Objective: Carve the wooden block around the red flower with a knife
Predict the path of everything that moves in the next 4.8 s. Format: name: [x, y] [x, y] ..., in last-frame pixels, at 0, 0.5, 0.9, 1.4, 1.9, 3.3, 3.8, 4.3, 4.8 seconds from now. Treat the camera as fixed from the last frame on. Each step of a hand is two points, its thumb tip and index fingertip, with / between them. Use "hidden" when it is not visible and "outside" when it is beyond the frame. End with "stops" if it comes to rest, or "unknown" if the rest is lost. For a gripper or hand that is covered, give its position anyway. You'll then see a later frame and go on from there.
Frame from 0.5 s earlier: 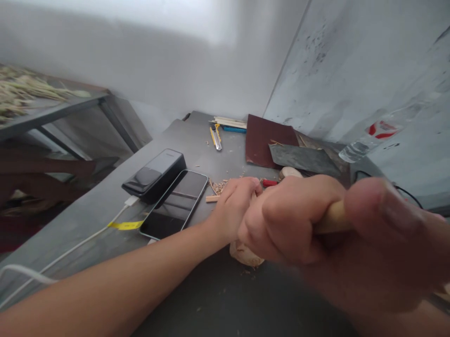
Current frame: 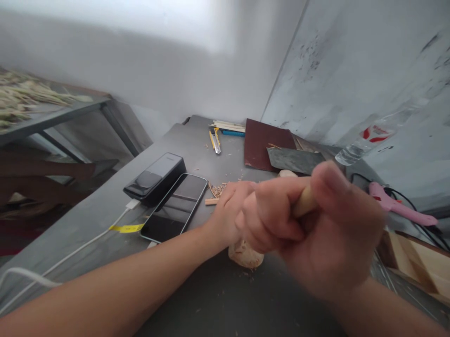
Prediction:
wooden block with red flower drawing: hidden [242, 218] [251, 224] [238, 223] [245, 226] [240, 234] [243, 236] stops
carving knife with wooden handle: [302, 203] [326, 180] [302, 230] [318, 243] [303, 253] [286, 258] [280, 261] [276, 257] [277, 259]

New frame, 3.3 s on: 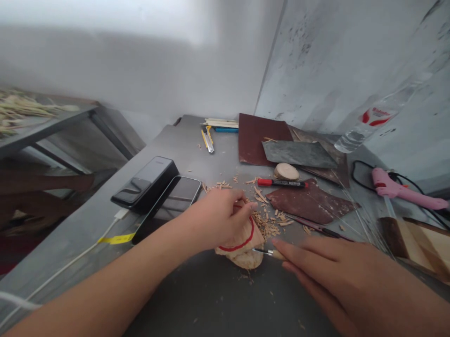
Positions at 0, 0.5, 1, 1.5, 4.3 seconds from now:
carving knife with wooden handle: [288, 256] [280, 262] [277, 257] [277, 259] [278, 252]
right hand: [306, 269]/[285, 272] [297, 279]/[268, 257] [312, 280]/[268, 253] [309, 265]/[271, 259] [274, 259]/[293, 274]

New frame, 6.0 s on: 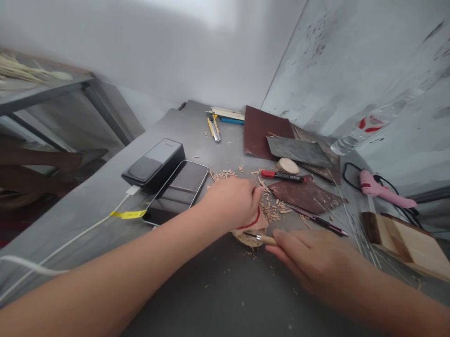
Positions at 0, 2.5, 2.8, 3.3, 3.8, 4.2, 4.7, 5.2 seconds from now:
wooden block with red flower drawing: [248, 218] [246, 207] [247, 211] [250, 221] [254, 221] stops
carving knife with wooden handle: [276, 242] hidden [297, 239] [290, 219] [301, 210] [295, 218] [284, 228] [287, 229]
left hand: [261, 188]/[249, 199] [256, 184]/[252, 188] [259, 188]/[256, 193] [261, 193]/[259, 202] [264, 197]/[257, 208] [264, 192]/[259, 202] [266, 200]/[252, 209] [268, 201]/[253, 211]

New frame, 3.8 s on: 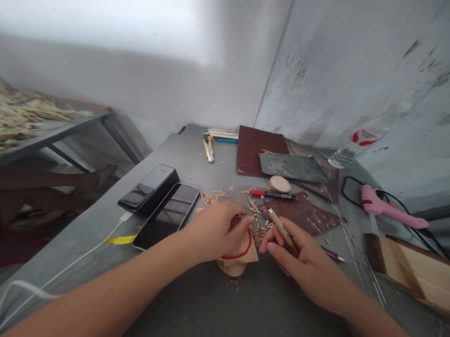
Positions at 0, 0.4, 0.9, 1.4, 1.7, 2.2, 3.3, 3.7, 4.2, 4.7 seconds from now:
carving knife with wooden handle: [284, 234] [278, 243] [267, 254] [268, 256] [275, 267] [270, 271] stops
left hand: [248, 220]/[242, 231] [247, 215]/[244, 224] [250, 223]/[236, 233] [251, 224]/[237, 235] [254, 219]/[245, 227] [188, 212]/[172, 205] unknown
right hand: [265, 240]/[267, 248] [264, 249]/[265, 259] [262, 256]/[260, 264] [271, 259]/[254, 249] [278, 273]/[264, 268] [268, 275]/[263, 276] [267, 276]/[263, 281] [267, 276]/[265, 283] [267, 275]/[264, 279] [269, 273]/[268, 280]

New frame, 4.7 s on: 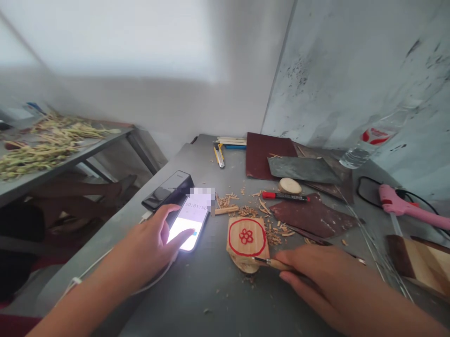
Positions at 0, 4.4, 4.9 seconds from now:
left hand: [191, 225]/[177, 213] [190, 228]/[201, 212] [201, 261]/[205, 266]

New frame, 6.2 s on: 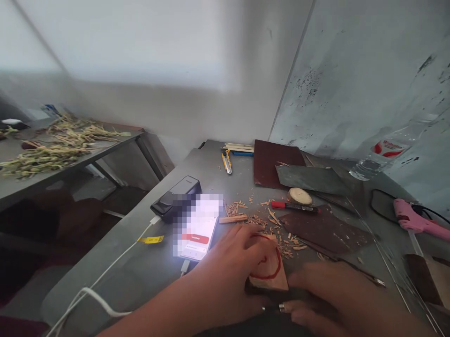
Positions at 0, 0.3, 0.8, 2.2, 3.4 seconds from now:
wooden block with red flower drawing: [266, 263] [265, 263] [262, 262] [254, 259] [248, 252]
carving knife with wooden handle: [293, 308] [292, 298] [306, 287] [300, 290] hidden
left hand: [271, 303]/[277, 251] [272, 297]/[274, 251] [282, 296]/[271, 250] [261, 275]/[266, 236] [262, 262]/[250, 235]
right hand: [290, 310]/[295, 311] [291, 307]/[290, 303] [302, 288]/[288, 293] [294, 287]/[280, 289] unknown

